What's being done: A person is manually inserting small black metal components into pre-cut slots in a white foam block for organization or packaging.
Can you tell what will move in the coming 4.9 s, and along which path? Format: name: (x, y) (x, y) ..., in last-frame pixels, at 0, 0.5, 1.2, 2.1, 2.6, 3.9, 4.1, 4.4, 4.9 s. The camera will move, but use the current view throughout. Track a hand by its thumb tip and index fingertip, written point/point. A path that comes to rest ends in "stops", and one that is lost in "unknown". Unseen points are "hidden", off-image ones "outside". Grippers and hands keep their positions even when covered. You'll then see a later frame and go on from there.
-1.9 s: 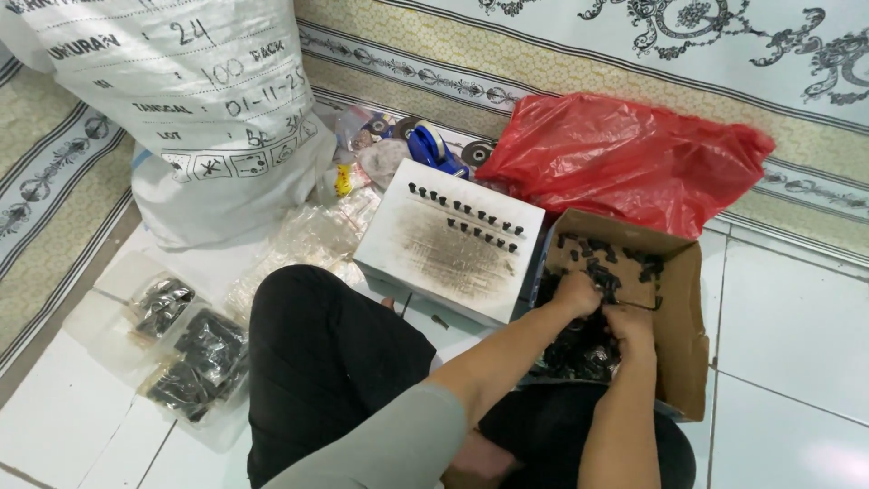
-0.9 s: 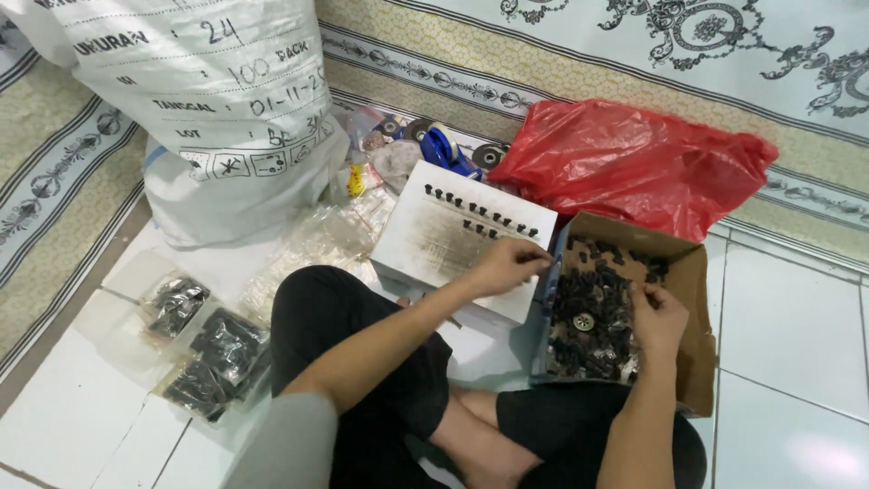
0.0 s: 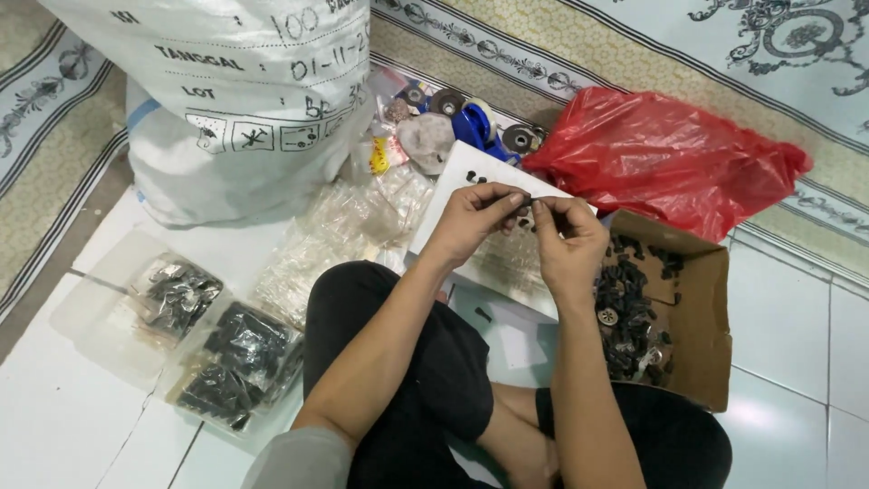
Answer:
small black metal component: (528, 201) (525, 202) (515, 191) (496, 216) stops
left hand: (516, 199)/(522, 197) (518, 201)/(521, 198) (503, 191)/(510, 192) (480, 240)/(481, 215) (603, 305)/(610, 293) (642, 318)/(644, 319) (640, 302)/(638, 299) (638, 310)/(637, 303) (643, 313)/(635, 320)
right hand: (536, 204)/(537, 204) (529, 206)/(529, 210) (522, 197)/(525, 194) (505, 223)/(506, 208) (652, 306)/(661, 302) (646, 320)/(639, 330) (644, 315)/(637, 322) (641, 315)/(637, 327) (632, 322)/(628, 318)

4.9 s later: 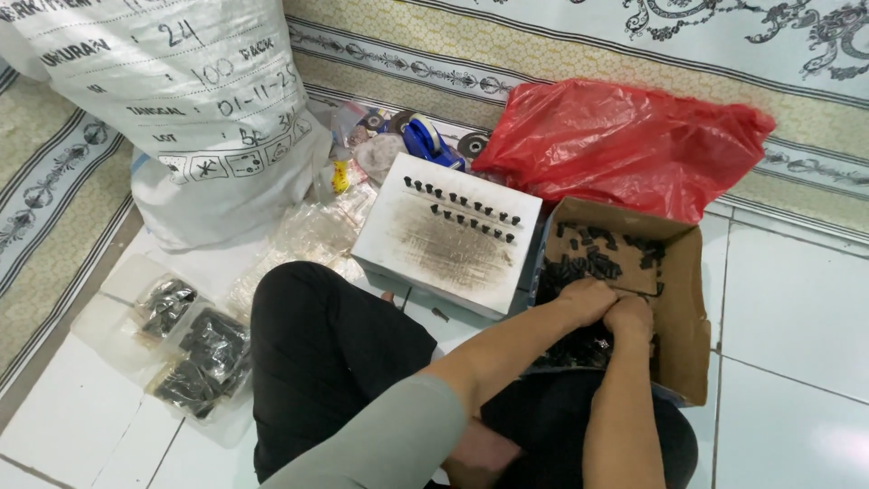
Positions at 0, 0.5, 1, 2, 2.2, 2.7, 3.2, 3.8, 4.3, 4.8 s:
small black metal component: hidden (540, 246) (449, 202) (444, 198) (442, 193) (451, 216) (449, 219) (447, 216) stops
left hand: (603, 298)/(599, 306) (530, 253)/(535, 246) (427, 204)/(434, 194) (424, 198)/(427, 188) (421, 193)/(425, 184) (418, 242)/(424, 227) (407, 238)/(415, 229) (408, 235)/(414, 229) (444, 237)/(453, 221) (607, 279)/(605, 284)
right hand: (619, 315)/(619, 312) (629, 278)/(634, 282) (464, 211)/(464, 211) (427, 202)/(426, 203) (424, 197)/(427, 191) (449, 218)/(449, 213) (448, 221)/(449, 216) (443, 220)/(447, 214) (549, 243)/(557, 234) (618, 304)/(624, 310)

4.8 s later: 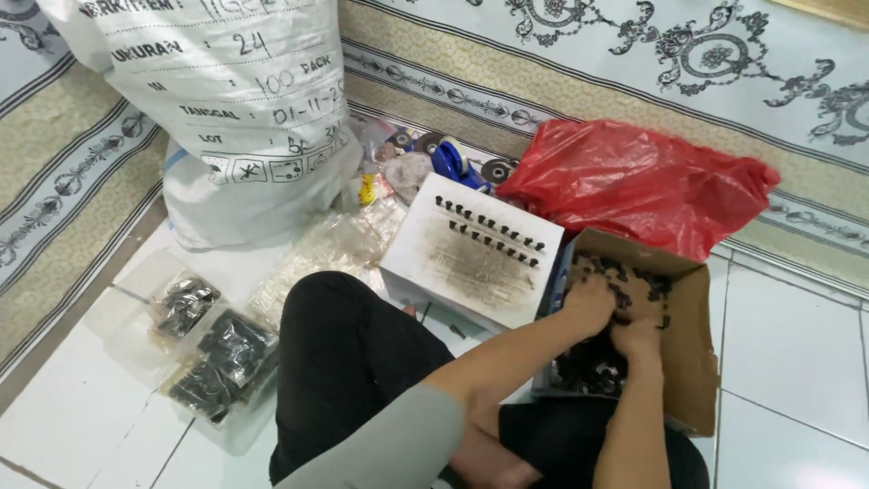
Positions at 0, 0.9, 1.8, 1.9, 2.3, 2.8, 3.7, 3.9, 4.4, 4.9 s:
small black metal component: hidden hidden hidden hidden hidden hidden hidden (640, 299) (540, 236) (519, 222)
left hand: (603, 294)/(601, 299) (622, 320)/(623, 316) (590, 292)/(588, 288) (587, 295)/(585, 295) (594, 289)/(587, 297) (616, 296)/(610, 293) (608, 292)/(603, 307) (638, 306)/(639, 299) (531, 237)/(537, 230) (517, 225)/(521, 217)
right hand: (611, 319)/(617, 325) (625, 322)/(630, 335) (617, 323)/(618, 335) (616, 319)/(618, 333) (620, 314)/(619, 330) (616, 309)/(615, 311) (626, 316)/(620, 321) (641, 309)/(639, 316) (617, 262)/(613, 260) (533, 228)/(530, 232)

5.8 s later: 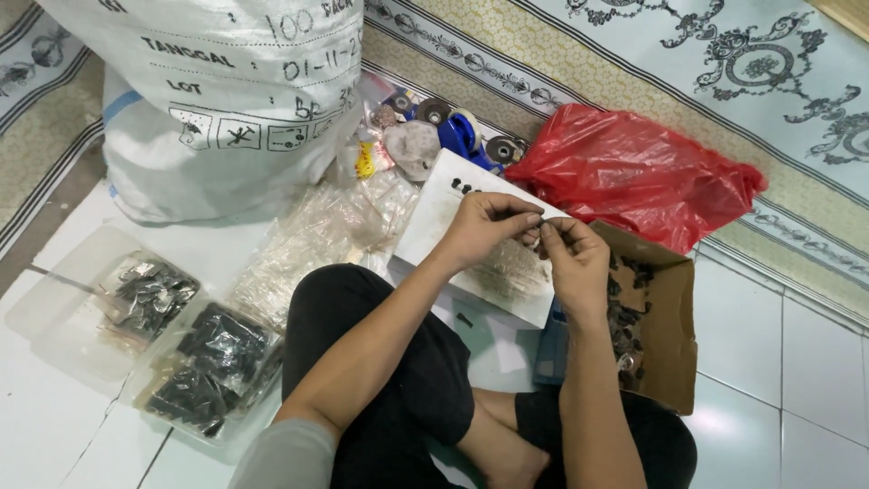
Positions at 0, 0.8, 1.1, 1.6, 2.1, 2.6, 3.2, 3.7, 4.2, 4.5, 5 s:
small black metal component: (542, 221) (463, 206) (460, 206) (463, 206) (464, 208) (496, 209) stops
left hand: (534, 219)/(537, 209) (445, 220)/(452, 196) (446, 222)/(452, 207) (445, 223)/(451, 209) (444, 223)/(450, 208) (550, 268)/(558, 253) (607, 311)/(600, 313) (606, 309)/(601, 317) (606, 302)/(599, 307) (618, 303)/(608, 311) (606, 316)/(609, 318)
right hand: (544, 226)/(540, 227) (477, 209)/(477, 205) (471, 207)/(473, 204) (471, 210)/(476, 207) (471, 211)/(477, 204) (608, 276)/(615, 272) (604, 326)/(602, 321) (610, 320)/(605, 322) (603, 321)/(598, 325) (602, 319)/(599, 312) (615, 321)/(604, 320)

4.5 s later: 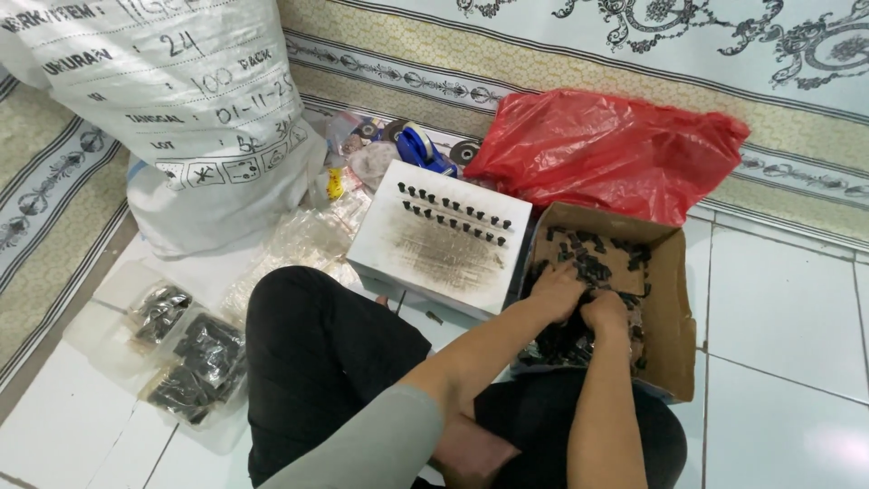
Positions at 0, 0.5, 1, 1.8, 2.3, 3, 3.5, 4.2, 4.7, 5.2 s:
small black metal component: hidden hidden hidden hidden hidden hidden hidden (426, 203) (396, 181) (397, 185)
left hand: (580, 284)/(573, 294) (581, 300)/(585, 302) (586, 288)/(587, 280) (561, 273)/(559, 280) (572, 277)/(572, 284) (573, 290)/(573, 296) (586, 284)/(580, 300) (423, 207)/(429, 194) (407, 190)/(410, 177) (411, 191)/(414, 179)
right hand: (593, 307)/(594, 301) (603, 307)/(599, 309) (593, 295)/(595, 297) (593, 288)/(607, 293) (580, 283)/(583, 281) (587, 313)/(596, 319) (605, 306)/(611, 320) (533, 261)/(532, 260) (432, 189)/(433, 188) (423, 188)/(423, 190)

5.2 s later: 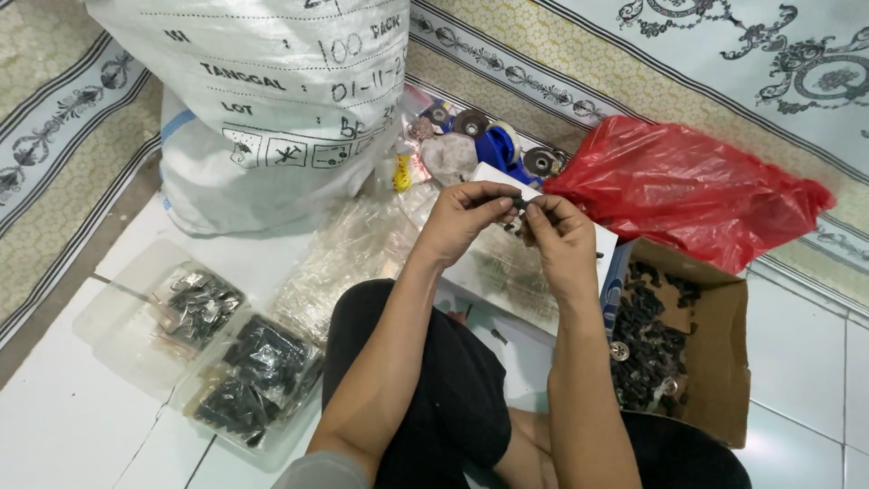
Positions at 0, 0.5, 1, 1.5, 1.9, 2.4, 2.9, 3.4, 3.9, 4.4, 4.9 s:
small black metal component: (520, 204) (521, 206) (520, 205) (516, 195) (510, 190) (487, 207) (479, 215) (473, 215) (486, 212) stops
left hand: (508, 204)/(513, 190) (509, 207)/(516, 196) (508, 205)/(514, 193) (502, 201)/(508, 190) (502, 194)/(504, 182) (459, 218)/(462, 200) (463, 224)/(464, 209) (466, 222)/(465, 207) (534, 243)/(541, 225) (638, 312)/(633, 310) (626, 319)/(618, 326)
right hand: (529, 206)/(526, 207) (526, 212)/(524, 213) (528, 207)/(525, 209) (518, 203)/(517, 208) (514, 192)/(510, 196) (494, 214)/(496, 206) (486, 217)/(489, 213) (486, 221)/(492, 210) (639, 307)/(652, 296) (622, 332)/(624, 320) (622, 334)/(623, 333)

